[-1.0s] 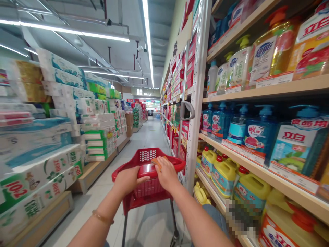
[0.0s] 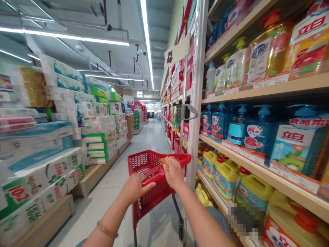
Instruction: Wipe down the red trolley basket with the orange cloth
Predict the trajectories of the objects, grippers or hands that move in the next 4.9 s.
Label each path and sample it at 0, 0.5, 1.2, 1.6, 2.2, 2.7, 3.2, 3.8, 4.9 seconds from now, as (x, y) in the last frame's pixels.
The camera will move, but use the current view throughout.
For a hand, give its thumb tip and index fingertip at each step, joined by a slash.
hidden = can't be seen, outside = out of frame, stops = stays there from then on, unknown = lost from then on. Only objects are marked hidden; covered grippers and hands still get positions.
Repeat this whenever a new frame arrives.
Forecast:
red shopping trolley: (151, 178) (149, 181) (143, 184) (141, 186) (138, 190) (140, 190) (147, 188) (148, 186) (154, 183)
orange cloth: (166, 164) (167, 165) (165, 172) (163, 175) (162, 172) (156, 179) (156, 183) (159, 182) (164, 203)
left hand: (154, 182)/(146, 186) (159, 188)/(156, 181) (159, 182)/(157, 175) (156, 181)/(153, 183) (149, 181)/(146, 189) (149, 187)/(145, 193) (148, 196)/(143, 203) (143, 218)/(139, 222) (154, 213)/(149, 217)
right hand: (164, 165)/(164, 158) (166, 167)/(165, 160) (164, 174)/(162, 167) (161, 178)/(162, 169) (162, 175)/(163, 167) (156, 181)/(156, 172) (155, 187)/(154, 177) (158, 184)/(158, 174) (166, 210)/(164, 196)

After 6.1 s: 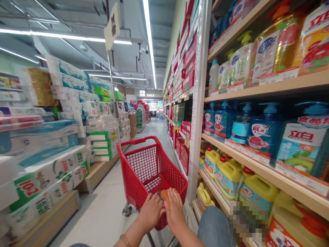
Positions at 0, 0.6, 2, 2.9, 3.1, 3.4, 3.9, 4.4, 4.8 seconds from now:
red shopping trolley: (152, 178) (145, 181) (139, 187) (142, 188) (144, 185) (145, 182) (145, 182) (147, 181) (146, 179)
orange cloth: (167, 196) (173, 191) (162, 180) (151, 180) (148, 182) (147, 181) (150, 186) (157, 185) (164, 181)
left hand: (164, 208)/(162, 207) (163, 193)/(159, 191) (148, 186)/(143, 189) (127, 190)/(117, 199) (129, 194)/(121, 200) (129, 196)/(116, 204) (129, 202)/(117, 208) (141, 196)/(130, 204) (148, 189)/(146, 199)
right hand: (167, 201)/(168, 189) (172, 196)/(172, 186) (161, 183)/(161, 174) (152, 184)/(152, 174) (149, 185)/(147, 176) (149, 186)/(148, 174) (144, 194)/(149, 174) (155, 185)/(153, 175) (158, 187)/(166, 173)

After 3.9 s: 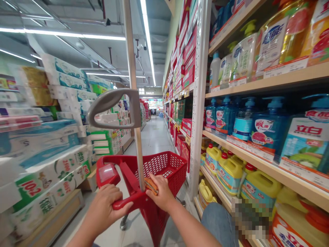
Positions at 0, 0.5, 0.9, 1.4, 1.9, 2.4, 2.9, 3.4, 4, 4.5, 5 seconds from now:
orange cloth: (151, 185) (158, 184) (166, 180) (161, 182) (162, 181) (162, 171) (163, 165) (155, 167) (155, 175) (162, 172) (160, 173)
left hand: (130, 202)/(118, 208) (142, 196)/(131, 204) (149, 188)/(148, 199) (138, 173)/(137, 171) (135, 172)/(134, 171) (137, 175)/(133, 181) (140, 179)/(134, 188) (143, 182)/(139, 190) (140, 179)/(146, 185) (147, 177)/(151, 179) (147, 174)/(149, 179)
right hand: (146, 193)/(150, 173) (156, 184)/(154, 174) (160, 186)/(167, 172) (162, 187)/(162, 172) (161, 186)/(161, 171) (160, 173)/(162, 162) (162, 168)/(162, 159) (155, 171)/(155, 162) (154, 179)/(151, 170) (161, 175)/(159, 167) (160, 176)/(160, 168)

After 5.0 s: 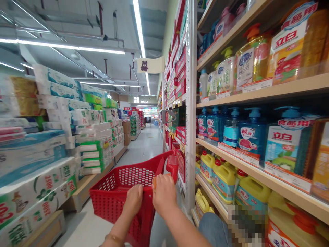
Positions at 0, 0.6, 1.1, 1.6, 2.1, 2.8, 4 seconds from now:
red shopping trolley: (134, 193) (133, 200) (136, 198) (144, 194) (145, 194) (142, 196) (144, 190)
orange cloth: (155, 183) (150, 186) (151, 188) (145, 192) (139, 200) (153, 195) (162, 206)
left hand: (140, 185)/(144, 190) (141, 189)/(141, 195) (138, 200)/(132, 208) (130, 210)/(125, 220) (130, 220)/(128, 223) (143, 233)/(140, 235) (150, 223)/(149, 228)
right hand: (154, 186)/(154, 178) (149, 190)/(150, 180) (149, 192)/(149, 182) (142, 198)/(143, 187) (137, 206)/(139, 192) (151, 201)/(150, 192) (161, 212)/(160, 199)

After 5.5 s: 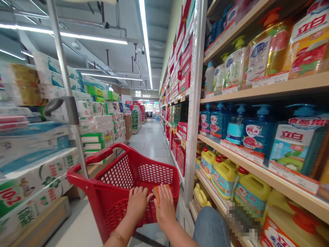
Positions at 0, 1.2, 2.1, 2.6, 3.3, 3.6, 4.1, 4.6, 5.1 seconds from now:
red shopping trolley: (129, 191) (134, 192) (139, 188) (140, 185) (140, 183) (140, 184) (143, 182) (144, 185) (146, 185)
orange cloth: (157, 193) (155, 184) (141, 187) (147, 181) (164, 185) (161, 183) (152, 183) (151, 175) (157, 171)
left hand: (151, 193)/(148, 193) (131, 190)/(126, 178) (119, 196)/(114, 203) (123, 191)/(119, 206) (150, 189)/(150, 197) (147, 184)/(148, 184) (140, 173)/(140, 176) (138, 177)/(137, 179) (139, 180)/(135, 189)
right hand: (158, 198)/(159, 185) (154, 188)/(155, 177) (142, 190)/(142, 179) (148, 183)/(146, 176) (160, 192)/(166, 177) (162, 188)/(159, 176) (153, 186)/(153, 173) (152, 178)/(153, 166) (156, 175)/(155, 164)

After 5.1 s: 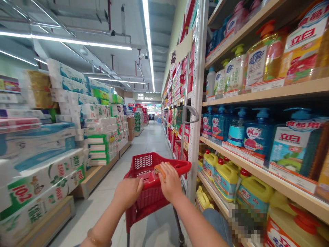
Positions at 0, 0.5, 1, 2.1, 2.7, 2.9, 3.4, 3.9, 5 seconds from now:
red shopping trolley: (150, 184) (148, 183) (147, 183) (141, 188) (139, 193) (140, 193) (146, 190) (148, 189) (153, 186)
orange cloth: (160, 170) (162, 168) (160, 174) (163, 176) (155, 181) (156, 182) (152, 187) (154, 192) (163, 207)
left hand: (144, 178)/(140, 187) (141, 177)/(141, 188) (152, 178)/(155, 182) (153, 182)/(150, 186) (147, 191)/(146, 195) (142, 197)/(141, 201) (131, 214)/(130, 217) (142, 224)/(140, 232) (152, 219)/(150, 219)
right hand: (160, 174)/(159, 164) (162, 173)/(160, 163) (160, 176)/(160, 168) (162, 178)/(162, 170) (156, 183)/(156, 176) (156, 185)/(155, 177) (151, 189)/(151, 181) (153, 196)/(152, 188) (164, 212)/(163, 199)

